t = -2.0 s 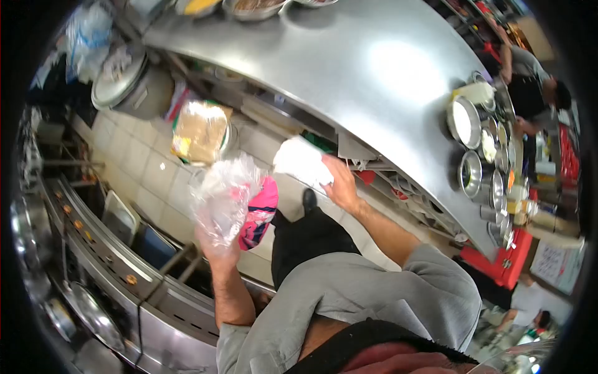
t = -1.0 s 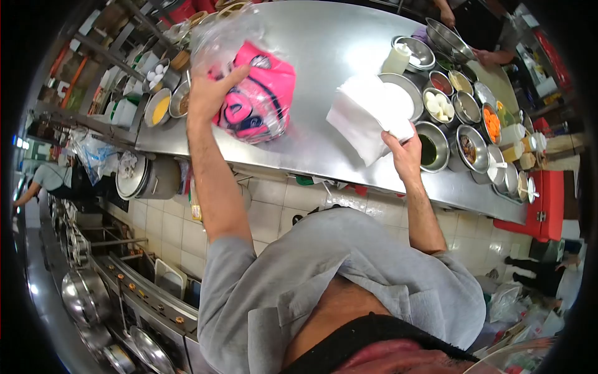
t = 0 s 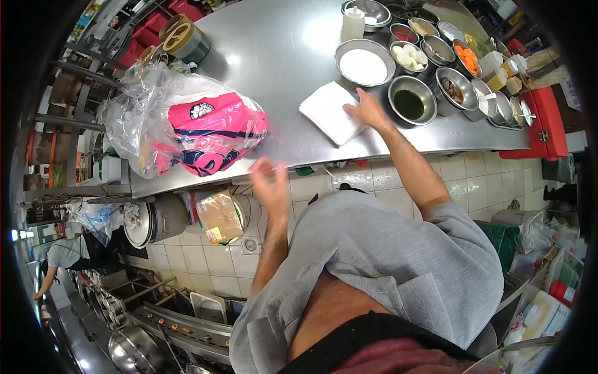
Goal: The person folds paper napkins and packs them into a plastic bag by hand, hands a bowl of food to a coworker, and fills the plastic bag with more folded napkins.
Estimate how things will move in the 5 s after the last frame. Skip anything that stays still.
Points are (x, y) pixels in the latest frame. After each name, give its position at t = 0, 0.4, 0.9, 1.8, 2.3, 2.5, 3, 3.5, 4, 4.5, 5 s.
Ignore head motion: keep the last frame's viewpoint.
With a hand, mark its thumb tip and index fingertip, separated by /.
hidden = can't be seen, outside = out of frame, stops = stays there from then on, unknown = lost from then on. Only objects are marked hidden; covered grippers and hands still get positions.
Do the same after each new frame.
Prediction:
clear plastic bag with pink print: (192, 123) (192, 123) (192, 123) (192, 123) (192, 123) (192, 123) (192, 123) (192, 123) (196, 125) (250, 150) (233, 157)
stack of white paper napkins: (334, 112) (326, 118) (330, 122) (313, 129) (311, 123) (307, 123) (321, 128) (319, 134) (327, 58) (204, 63) (284, 82)
left hand: (281, 162)/(258, 156) (313, 112)/(311, 117) (319, 119)/(312, 117) (311, 123)/(295, 116) (310, 132)/(289, 110) (309, 127)/(294, 112) (294, 124)/(285, 106) (309, 130)/(297, 118) (113, 124)/(110, 121) (205, 174)/(148, 123) (256, 178)/(196, 148)
right hand: (347, 104)/(359, 86) (331, 108)/(338, 102) (336, 117)/(341, 105) (318, 134)/(322, 107) (305, 154)/(321, 109) (302, 161)/(320, 107) (323, 138)/(322, 109) (313, 165)/(309, 124) (325, 85)/(320, 49) (219, 38)/(183, 51) (261, 137)/(251, 102)

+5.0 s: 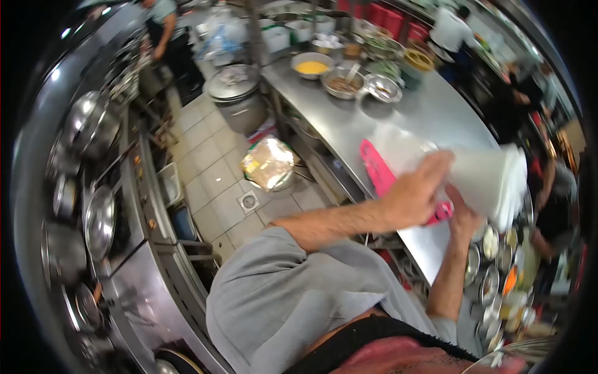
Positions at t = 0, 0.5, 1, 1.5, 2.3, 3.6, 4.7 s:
clear plastic bag with pink print: (397, 164) (397, 170) (397, 171) (398, 173) (403, 179) (438, 143) (443, 151)
stack of white paper napkins: (484, 185) (466, 206) (472, 223) (463, 228) (469, 231) hidden hidden
left hand: (432, 195)/(449, 151) (435, 211)/(457, 167) (445, 218)/(460, 191) (452, 201)/(462, 183) (466, 213)/(476, 198) (450, 66)/(446, 53) (462, 102)/(460, 102)
right hand: (447, 185)/(462, 168) (441, 214)/(460, 197) (453, 243)/(465, 229) (462, 242)/(472, 225) (464, 240)/(465, 229) (455, 111)/(453, 105) (463, 137)/(459, 131)

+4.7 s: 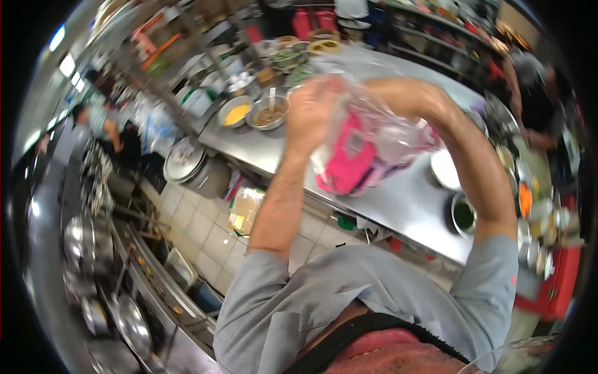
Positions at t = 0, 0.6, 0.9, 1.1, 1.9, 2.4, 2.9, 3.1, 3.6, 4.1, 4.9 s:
clear plastic bag with pink print: (364, 136) (295, 248) (291, 283) (293, 293) (318, 287) (313, 284) (298, 292) (279, 294) (281, 242) (354, 122) (356, 169)
stack of white paper napkins: hidden hidden hidden hidden (359, 179) (362, 180) (346, 197) (301, 227) (398, 166) (399, 180) (413, 126)
left hand: (338, 83)/(340, 84) (239, 255)/(244, 247) (268, 287)/(274, 283) (290, 301)/(294, 298) (308, 300)/(312, 298) (304, 296)/(307, 294) (282, 302)/(286, 300) (259, 300)/(266, 298) (220, 222)/(205, 204) (284, 78)/(290, 75) (292, 147)/(307, 148)
right hand: (367, 114)/(364, 109) (298, 217)/(275, 206) (336, 254)/(333, 243) (357, 229)/(361, 218) (351, 182)/(366, 165) (366, 179)/(371, 166) (354, 205)/(355, 195) (318, 239)/(315, 222) (410, 192)/(415, 171) (408, 177)/(418, 161) (426, 128)/(425, 115)

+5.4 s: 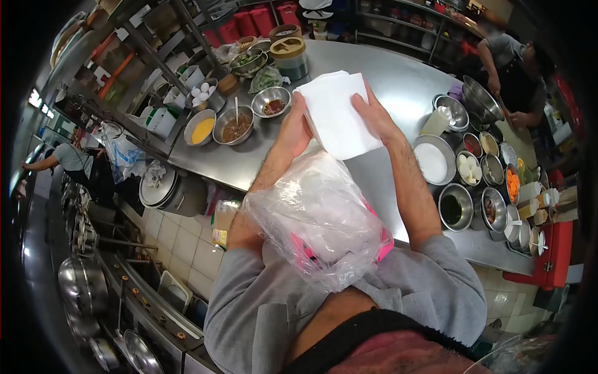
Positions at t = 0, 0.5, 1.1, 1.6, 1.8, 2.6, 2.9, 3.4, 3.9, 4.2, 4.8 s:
clear plastic bag with pink print: (320, 220) (320, 220) (320, 220) (320, 220) (320, 220) (320, 220) (320, 220) (345, 209) (358, 238) (334, 249) (336, 224)
stack of white paper napkins: (338, 113) (340, 108) (333, 88) (337, 84) (337, 81) (365, 77) (379, 96) (477, 146) (424, 174) (398, 209) (434, 187)
left hand: (294, 90)/(319, 89) (328, 101)/(305, 84) (338, 89)/(328, 75) (338, 104)/(324, 73) (330, 97)/(314, 69) (360, 140)/(350, 84) (327, 146)/(327, 102) (304, 181)/(300, 156) (336, 184)/(367, 151) (344, 199)/(388, 160) (335, 156)/(349, 97)
right hand: (354, 93)/(353, 78) (353, 92)/(361, 71) (343, 102)/(355, 85) (345, 103)/(355, 81) (352, 98)/(356, 76) (340, 108)/(350, 81) (367, 109)/(376, 92) (473, 159)/(458, 130) (377, 213)/(392, 174) (371, 197)/(386, 173) (382, 195)/(403, 166)

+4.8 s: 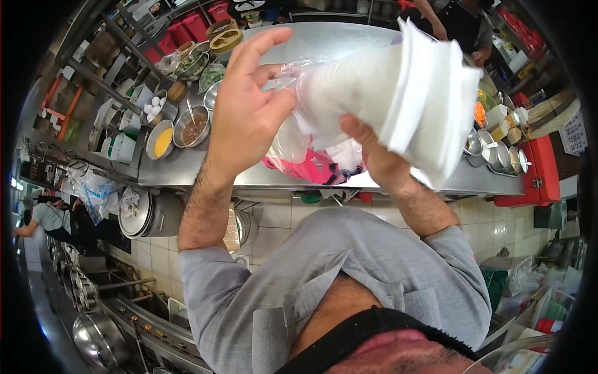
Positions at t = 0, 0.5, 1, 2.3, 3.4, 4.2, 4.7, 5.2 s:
clear plastic bag with pink print: (308, 154) (322, 166) (307, 163) (306, 163) (342, 146) (375, 152) (365, 142) (387, 148)
stack of white paper napkins: (392, 101) (385, 86) (375, 91) (355, 129) hidden hidden hidden hidden
left hand: (289, 92)/(288, 38) (311, 122)/(290, 59) (289, 101)/(284, 54) (310, 111)/(300, 69) (345, 75)/(343, 41) (352, 92)/(379, 51) (379, 69)/(363, 61) (362, 50)/(363, 65)
right hand: (347, 125)/(357, 90) (356, 90)/(364, 66) (337, 137)/(342, 100) (365, 147)/(353, 105) (351, 123)/(352, 121) (366, 129)/(364, 128) (383, 144)/(375, 136) (369, 152)/(358, 146)

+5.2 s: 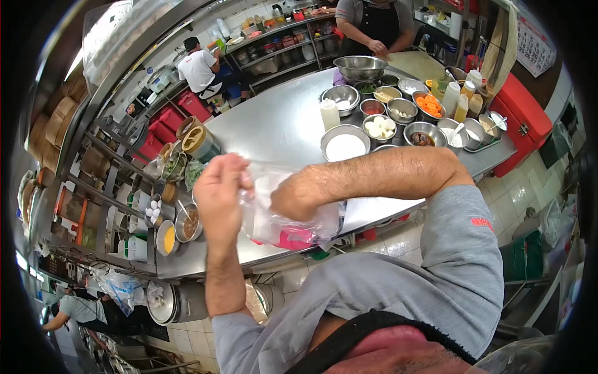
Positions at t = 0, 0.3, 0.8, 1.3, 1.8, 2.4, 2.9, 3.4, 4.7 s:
clear plastic bag with pink print: (285, 215) (308, 239) (298, 274) (304, 272) (308, 321) (306, 325) (311, 327) (323, 323) (309, 326)
thin stack of white paper napkins: hidden hidden hidden hidden hidden hidden (295, 224) (295, 224) (270, 269)
left hand: (233, 154)/(244, 160) (168, 209)/(188, 217) (219, 265)/(229, 275) (278, 302)/(275, 302) (298, 338)/(298, 336) (298, 335)/(301, 336) (317, 338)/(319, 337) (329, 333)/(330, 333) (299, 340)/(300, 341)
right hand: (302, 213)/(295, 210) (280, 230)/(271, 230) (294, 272)/(283, 272) (303, 289)/(287, 294) (321, 325)/(310, 326) (307, 323)/(299, 323) (292, 248)/(291, 234) (289, 220)/(293, 200) (273, 267)/(274, 254)

